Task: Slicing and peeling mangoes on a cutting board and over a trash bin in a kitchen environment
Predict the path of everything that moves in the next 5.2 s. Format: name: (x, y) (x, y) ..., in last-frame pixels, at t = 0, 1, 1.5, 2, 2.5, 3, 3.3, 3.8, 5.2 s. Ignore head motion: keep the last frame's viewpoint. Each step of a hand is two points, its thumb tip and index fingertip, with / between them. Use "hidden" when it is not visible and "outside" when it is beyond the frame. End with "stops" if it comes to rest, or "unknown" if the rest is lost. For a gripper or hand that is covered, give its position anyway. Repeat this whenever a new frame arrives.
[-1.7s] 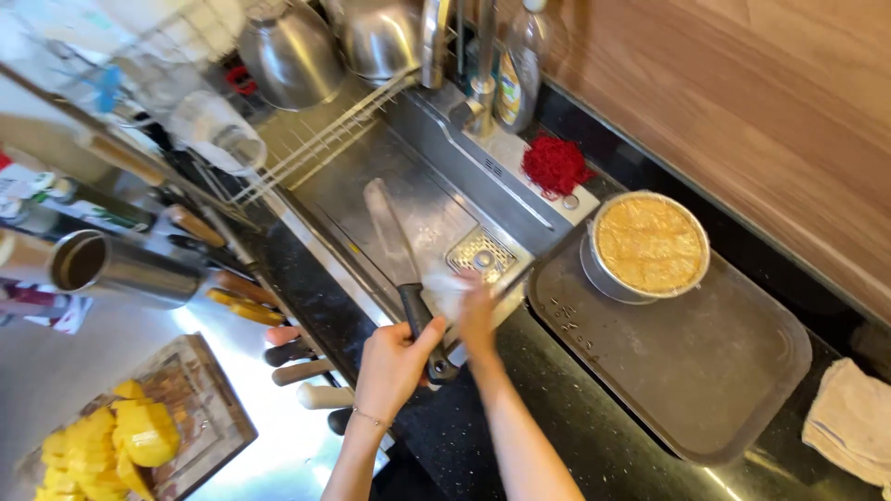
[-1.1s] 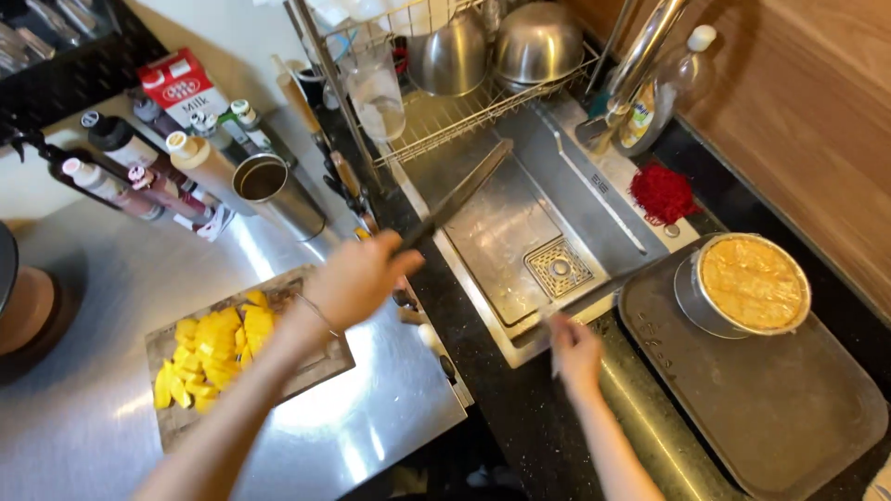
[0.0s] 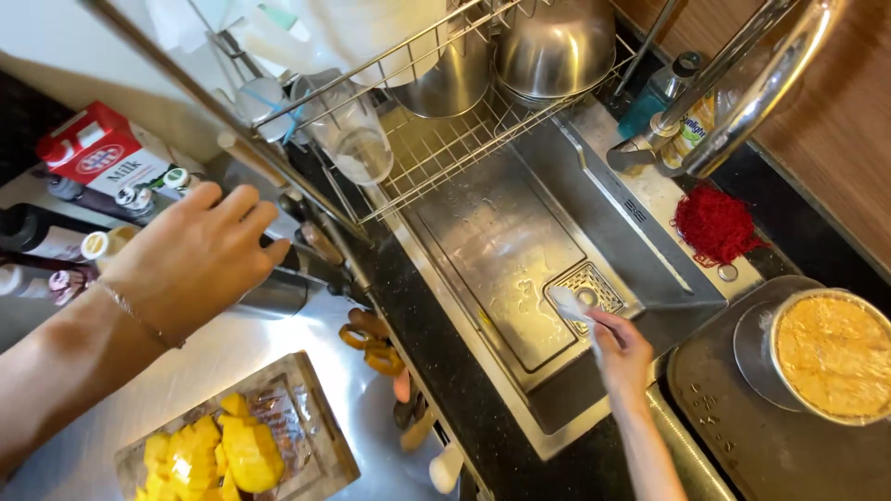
white paper tissue: (572, 308) (621, 413) outside (401, 275) (488, 427) outside outside outside outside
left hand: (251, 257)/(261, 257) (615, 406)/(606, 367) outside unknown
right hand: (596, 327)/(590, 312) (630, 401)/(630, 382) outside (401, 279)/(397, 277) (496, 445)/(493, 445) outside outside outside outside

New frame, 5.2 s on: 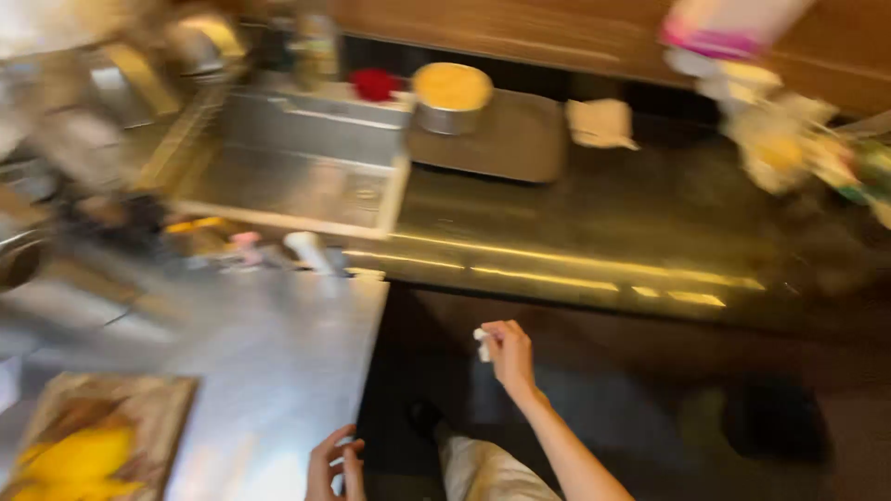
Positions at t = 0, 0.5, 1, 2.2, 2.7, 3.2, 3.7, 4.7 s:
white paper tissue: (482, 344) outside hidden hidden hidden hidden hidden hidden
metal mixer beater: hidden hidden hidden outside outside (270, 22) (310, 386) outside
metal mixer beater: hidden hidden hidden hidden outside (216, 12) (304, 399) outside
left hand: (351, 450)/(354, 427) outside (802, 267)/(860, 229) outside outside outside (252, 426)/(266, 410) outside
right hand: (488, 340)/(481, 333) outside outside/(863, 260) outside outside outside (273, 363)/(264, 398) outside

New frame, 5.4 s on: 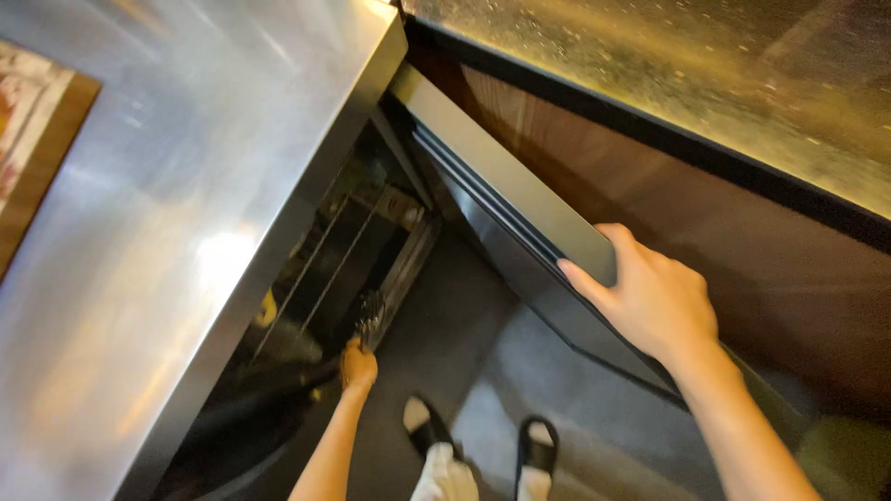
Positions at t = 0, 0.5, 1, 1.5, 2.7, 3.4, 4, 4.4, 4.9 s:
steel fridge door: (536, 244) (560, 233) (471, 244) hidden hidden hidden hidden hidden hidden
left hand: (363, 348)/(365, 341) (357, 283)/(352, 281) (423, 269)/(432, 247) (131, 263)/(102, 196) outside outside unknown
right hand: (564, 268)/(601, 234) (614, 275)/(630, 244) (500, 335)/(526, 288) unknown

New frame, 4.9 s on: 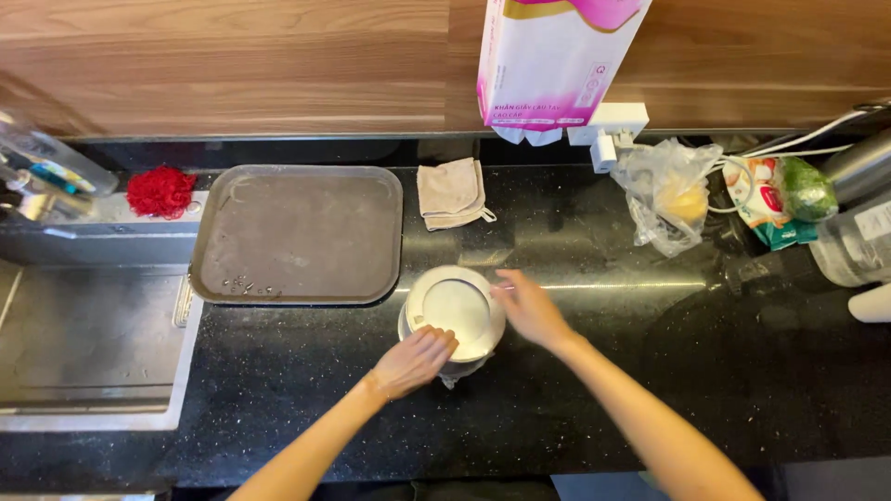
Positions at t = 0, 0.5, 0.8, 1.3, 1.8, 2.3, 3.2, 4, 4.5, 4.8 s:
round metal cake pan: (452, 320) (446, 327) (451, 329) (455, 323) (456, 322) (444, 298) (304, 215) stops
round cake pan base disc: (455, 313) (443, 320) (448, 322) (451, 315) (452, 315) (442, 338) (442, 338) (467, 327) (478, 319) (450, 289)
left hand: (441, 360)/(454, 339) (434, 380)/(442, 351) (435, 380)/(446, 355) (483, 377)/(471, 341) (490, 381)/(475, 352) (431, 284)/(422, 280) (439, 319)/(438, 317) (484, 356)/(471, 333) (481, 344)/(470, 324) (407, 286)/(397, 298)
right hand: (492, 294)/(496, 272) (470, 303)/(479, 289) (480, 306)/(490, 294) (476, 295)/(485, 284) (480, 292)/(490, 282) (533, 237)/(525, 218) (520, 374)/(519, 365) (510, 353)/(505, 343) (497, 342)/(503, 337) (502, 347)/(507, 339)

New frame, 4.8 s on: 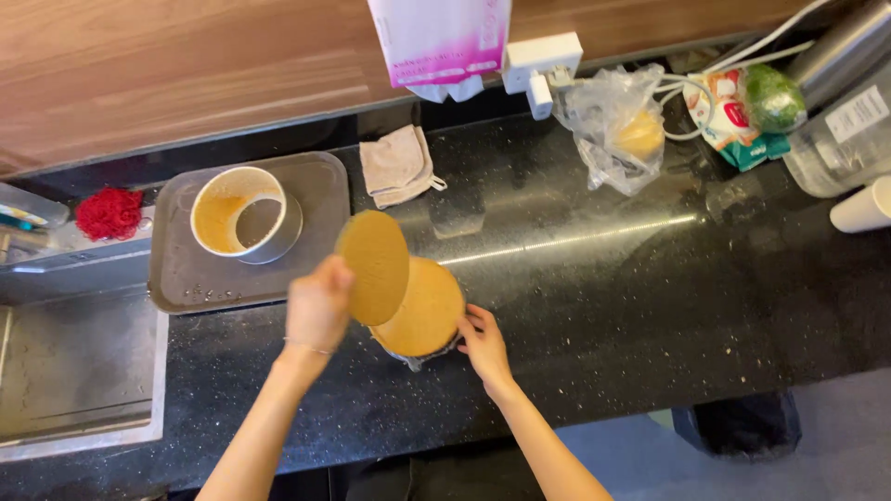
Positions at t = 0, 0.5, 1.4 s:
round cake pan base disc: (372, 267) (218, 212) (216, 214)
left hand: (344, 271)/(337, 284) (185, 230)/(198, 237) (361, 266)/(400, 256)
right hand: (458, 317)/(468, 308) (495, 329)/(493, 322) (453, 336)/(472, 321)

